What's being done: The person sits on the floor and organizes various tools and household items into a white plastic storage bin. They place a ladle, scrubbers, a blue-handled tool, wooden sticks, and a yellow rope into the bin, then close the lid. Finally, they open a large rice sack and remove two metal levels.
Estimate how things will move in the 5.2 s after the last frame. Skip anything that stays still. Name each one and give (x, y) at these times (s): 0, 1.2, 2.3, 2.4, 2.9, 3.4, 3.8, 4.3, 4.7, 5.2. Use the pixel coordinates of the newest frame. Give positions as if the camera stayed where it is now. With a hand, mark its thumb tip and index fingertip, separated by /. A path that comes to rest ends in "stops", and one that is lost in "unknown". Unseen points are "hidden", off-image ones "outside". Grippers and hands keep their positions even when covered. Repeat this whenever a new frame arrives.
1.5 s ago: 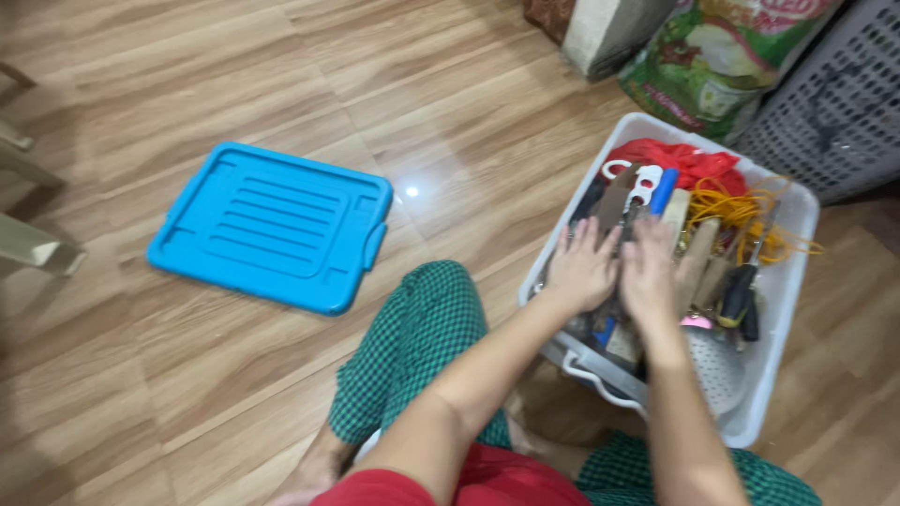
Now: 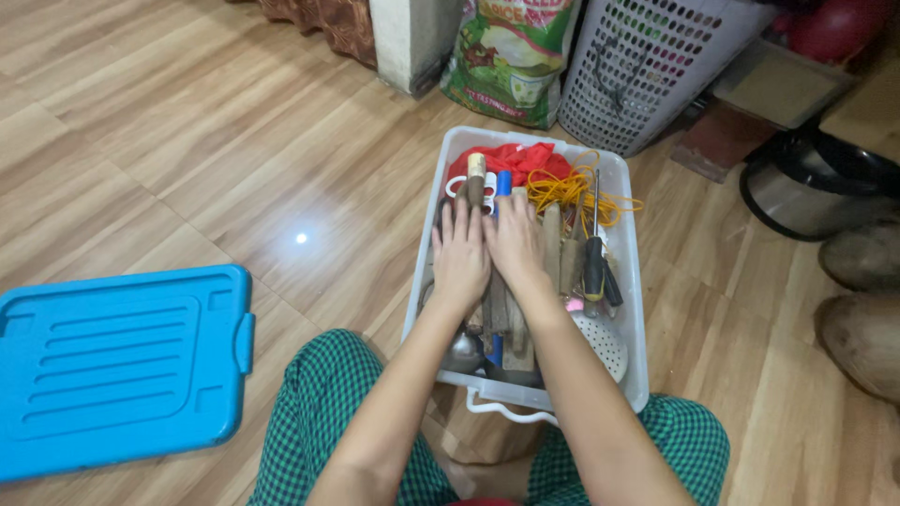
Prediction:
blue plastic bin lid: (110, 368) (110, 368) (133, 339) (130, 343) (104, 311) (401, 164) (534, 224) (537, 224) (531, 246) (527, 247)
left hand: (485, 241)/(474, 208) (482, 254)/(485, 233) (2, 426)/outside outside outside (251, 177)/(206, 146) (402, 205)/(362, 179) (464, 266)/(430, 221) (433, 259)/(421, 219) (428, 251)/(421, 213)
right hand: (485, 221)/(499, 203) (518, 264)/(523, 254) (261, 350)/(267, 303) (270, 348)/(283, 301) (254, 295)/(271, 252) (530, 260)/(573, 223) (628, 300)/(674, 274) (576, 346)/(655, 333) (618, 272)/(646, 245) (611, 279)/(637, 254)

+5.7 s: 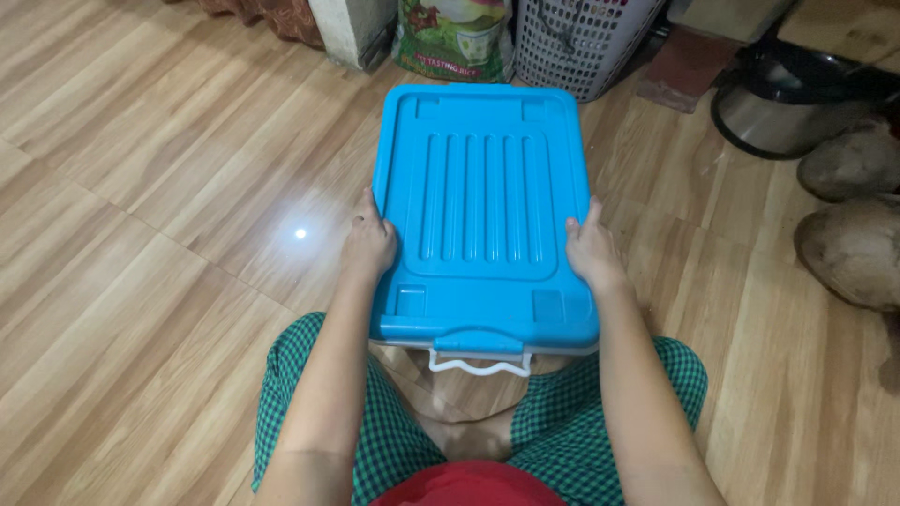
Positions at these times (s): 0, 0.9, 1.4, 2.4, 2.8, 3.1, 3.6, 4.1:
blue plastic bin lid: (482, 205) (481, 200) (485, 185) (485, 185) (477, 188) (474, 194) stops
left hand: (383, 219)/(360, 187) (388, 209)/(367, 214) (495, 365)/(522, 301) (417, 133)/(396, 104) (420, 109)/(413, 74) (435, 110)/(414, 87) stops
right hand: (572, 221)/(599, 197) (575, 215)/(596, 194) (576, 208)/(598, 187) (555, 166)/(592, 144) (471, 70)/(488, 42) (466, 61)/(477, 64) (452, 65)/(483, 67) (456, 85)/(470, 68)

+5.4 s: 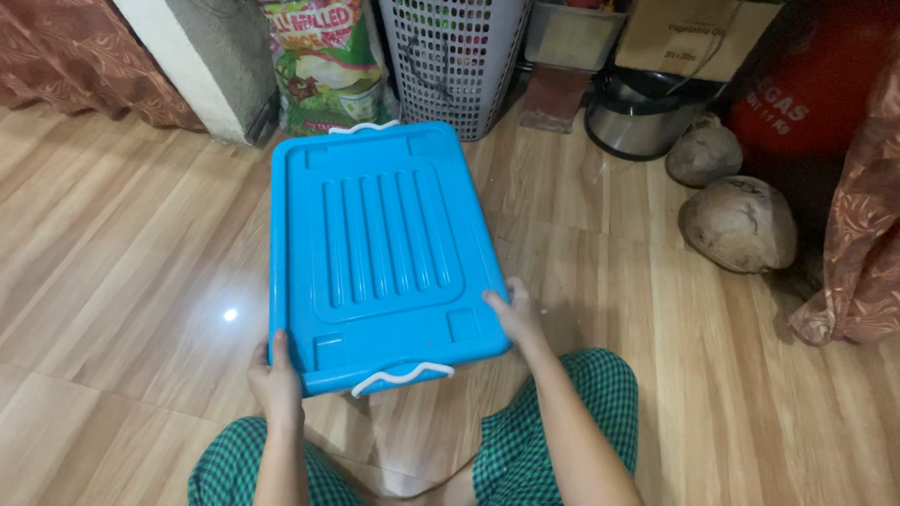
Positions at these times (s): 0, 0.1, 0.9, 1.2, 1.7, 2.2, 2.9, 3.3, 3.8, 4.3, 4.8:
blue plastic bin lid: (382, 242) (382, 241) (440, 224) (502, 220) (611, 209) (612, 173) (621, 148) (613, 152) (619, 141) stops
translucent white storage bin: (391, 281) (391, 280) (439, 261) (493, 274) (600, 270) (598, 250) (601, 220) (594, 223) (597, 215) stops
green printed rice sack: (328, 59) (328, 59) (328, 59) (328, 59) (328, 59) (328, 59) (328, 59) (328, 59) (328, 59) (328, 59) (314, 26)
left hand: (279, 331)/(278, 334) (277, 332)/(276, 336) (317, 256)/(311, 264) (370, 228)/(336, 235) (543, 283)/(491, 225) (505, 191)/(489, 175) (509, 154)/(494, 141) (497, 168)/(482, 152) (350, 154)/(351, 144) (304, 83)/(299, 71) (302, 66)/(296, 50)
right hand: (486, 292)/(496, 286) (479, 285)/(491, 280) (523, 243)/(530, 243) (580, 258)/(588, 260) (641, 266)/(661, 273) (653, 229)/(658, 234) (649, 192)/(653, 197) (637, 199)/(633, 204) (375, 161)/(377, 158) (330, 72)/(336, 67) (346, 37)/(352, 28)

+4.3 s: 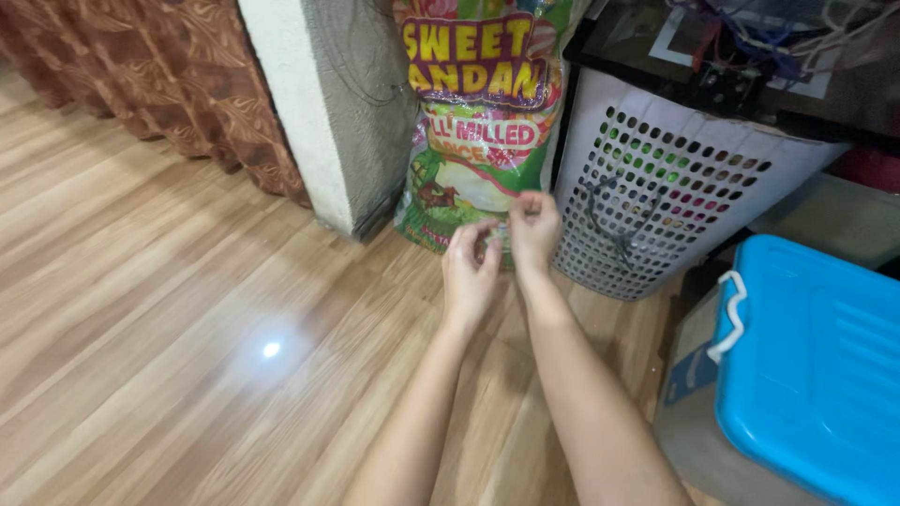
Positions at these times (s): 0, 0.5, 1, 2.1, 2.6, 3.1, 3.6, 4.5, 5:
green printed rice sack: (478, 124) (498, 130) (487, 124) (494, 147) (529, 249) (533, 320) (520, 351) (537, 365) (534, 380)
left hand: (496, 242)/(493, 222) (497, 213)/(495, 190) (495, 210)/(470, 169) (416, 290)/(418, 260) (505, 414)/(466, 382) (510, 505)/(482, 479) outside/(458, 502) outside outside
right hand: (513, 204)/(522, 198) (540, 157)/(552, 147) (529, 208)/(529, 194) (523, 290)/(530, 277) (619, 425)/(633, 409) outside/(686, 505) (587, 436)/(607, 399) outside (512, 452)/(563, 395)

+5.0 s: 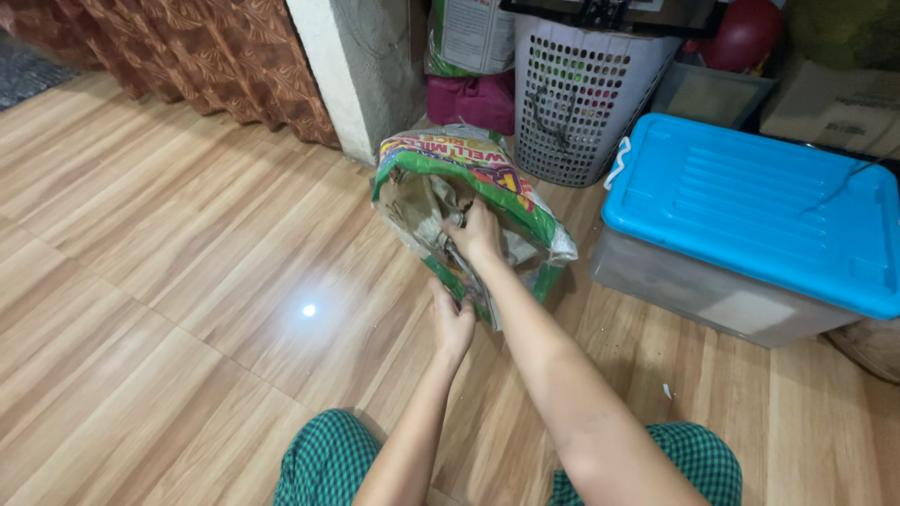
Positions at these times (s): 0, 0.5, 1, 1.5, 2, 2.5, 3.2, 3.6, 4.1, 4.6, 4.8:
green printed rice sack: (467, 214) (454, 218) (421, 197) (449, 192) (432, 184) (450, 187) (447, 196) (446, 201) (449, 240) (435, 253) (434, 257)
dirty white cloth bag: (447, 218) (430, 268) (486, 262) (824, 175) (856, 375) (873, 441) (808, 443) stops
flat trowel with wooden handle: hidden hidden hidden (483, 219) (483, 219) (483, 219) (466, 229) (471, 254) (465, 334) (455, 371) (449, 377)
left hand: (467, 295)/(440, 271) (467, 327)/(438, 301) (448, 292)/(415, 269) (442, 266)/(409, 245) (449, 265)/(422, 244) (455, 255)/(431, 240) (452, 281)/(425, 258) (457, 308)/(430, 282) (454, 356)/(427, 328) (443, 380)/(441, 385) (444, 375)/(435, 373)
right hand: (439, 223)/(470, 195) (439, 276)/(447, 270) (548, 260)/(545, 243) (812, 259)/(795, 241) (839, 414)/(834, 382) (798, 382)/(773, 374) (466, 222)/(491, 187) (482, 244)/(501, 239) (452, 301)/(459, 275) (462, 358)/(463, 344) (461, 368)/(462, 352)

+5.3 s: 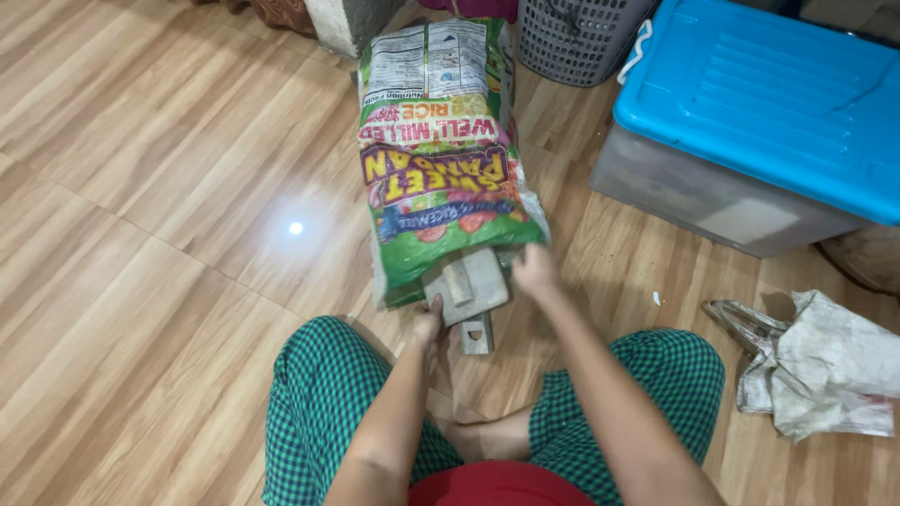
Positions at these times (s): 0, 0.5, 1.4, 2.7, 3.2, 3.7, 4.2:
green printed rice sack: (443, 162) (437, 159) (436, 159) (435, 168) (435, 168) (427, 160) (416, 150)
flat trowel with wooden handle: (465, 281) (469, 306) (650, 350) (546, 264) (543, 255) stops
metal spirit level: (477, 335) (477, 335) (477, 335) (425, 322) (474, 370) (668, 406) (600, 338)
left hand: (440, 288)/(444, 294) (454, 336)/(458, 338) (426, 201)/(446, 202) (414, 325)/(418, 325) (475, 412)/(471, 397) (413, 312)/(411, 283) (329, 197)/(317, 177)
right hand: (513, 255)/(524, 253) (487, 295)/(493, 283) (726, 397)/(711, 390) (570, 317)/(586, 304) (485, 328)/(473, 312) (724, 436)/(655, 377) (751, 420)/(662, 365)

